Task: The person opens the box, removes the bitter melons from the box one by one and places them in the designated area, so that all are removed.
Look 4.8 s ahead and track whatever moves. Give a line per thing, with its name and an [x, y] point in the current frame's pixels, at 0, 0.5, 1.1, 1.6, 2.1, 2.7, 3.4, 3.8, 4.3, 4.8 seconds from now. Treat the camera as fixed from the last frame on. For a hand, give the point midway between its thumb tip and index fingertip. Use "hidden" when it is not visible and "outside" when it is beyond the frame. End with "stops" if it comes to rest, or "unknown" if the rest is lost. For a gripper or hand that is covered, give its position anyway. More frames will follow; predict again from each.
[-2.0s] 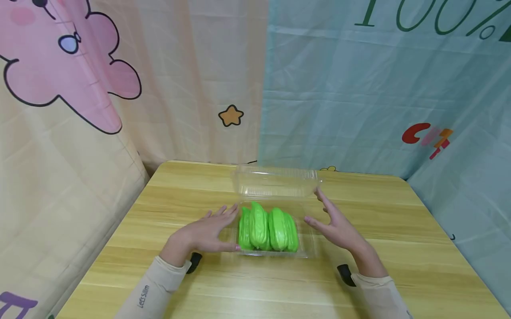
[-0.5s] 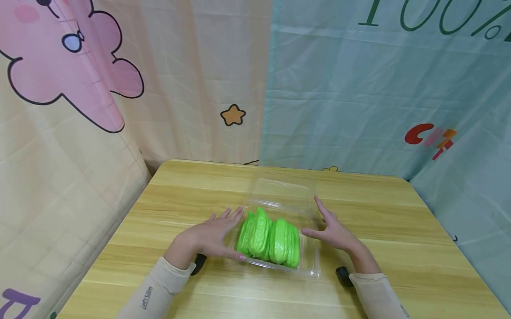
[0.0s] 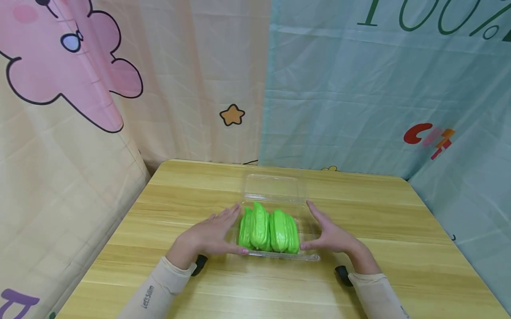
right hand: [303, 224] [304, 228] [303, 228] [306, 216] [294, 212] [286, 214] [278, 219] stops

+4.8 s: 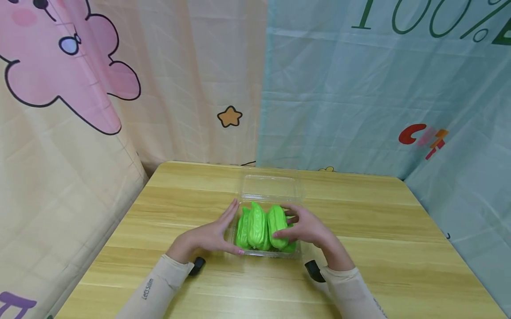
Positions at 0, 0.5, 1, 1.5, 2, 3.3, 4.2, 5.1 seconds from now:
green bitter melon: [278, 227] [286, 219] [302, 213] [318, 211] [332, 210] [362, 218] [366, 219] [369, 218]
right hand: [275, 222] [285, 215] [301, 209] [317, 207] [331, 206] [364, 213] [370, 211] [371, 201]

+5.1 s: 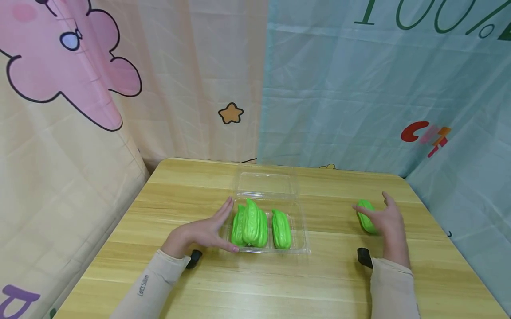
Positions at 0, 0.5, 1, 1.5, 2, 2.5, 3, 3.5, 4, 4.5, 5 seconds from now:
right hand: [371, 199] [362, 185] [336, 187] [317, 196] [304, 204] [294, 210] [284, 214] [278, 220] [276, 224] [271, 230] [274, 226]

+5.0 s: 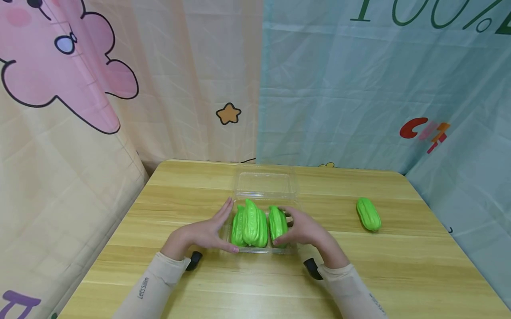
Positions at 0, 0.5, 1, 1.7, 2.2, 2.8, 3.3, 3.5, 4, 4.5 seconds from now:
green bitter melon: [278, 225] [285, 218] [300, 210] [318, 208] [342, 207] [352, 211] [355, 214] stops
right hand: [274, 226] [282, 218] [300, 210] [319, 208] [341, 208] [351, 212] [353, 212] [353, 211] [351, 209] [344, 200]

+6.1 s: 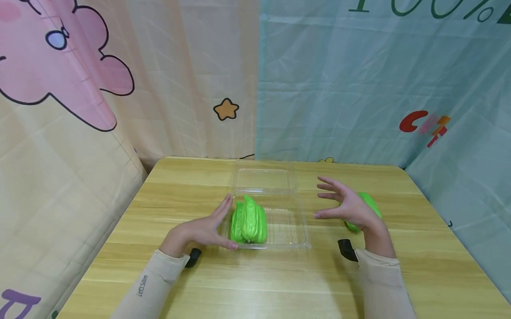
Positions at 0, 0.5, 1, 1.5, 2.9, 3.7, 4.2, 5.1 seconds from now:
right hand: [316, 196] [305, 200] [296, 202] [289, 203] [260, 216] [252, 216] stops

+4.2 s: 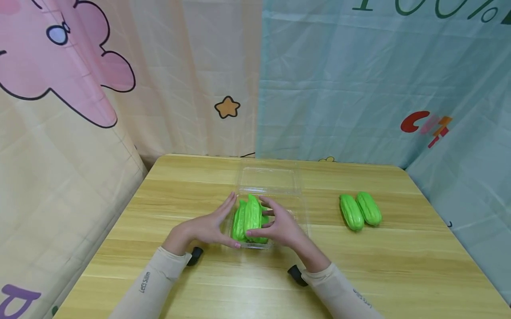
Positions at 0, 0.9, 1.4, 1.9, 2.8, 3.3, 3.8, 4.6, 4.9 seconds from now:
green bitter melon: [253, 218] [254, 213] [266, 203] [270, 200] [298, 195] [314, 196] [327, 199] [339, 208] [341, 210]
right hand: [250, 214] [250, 214] [263, 204] [268, 203] [298, 196] [315, 196] [327, 199] [339, 208] [340, 209]

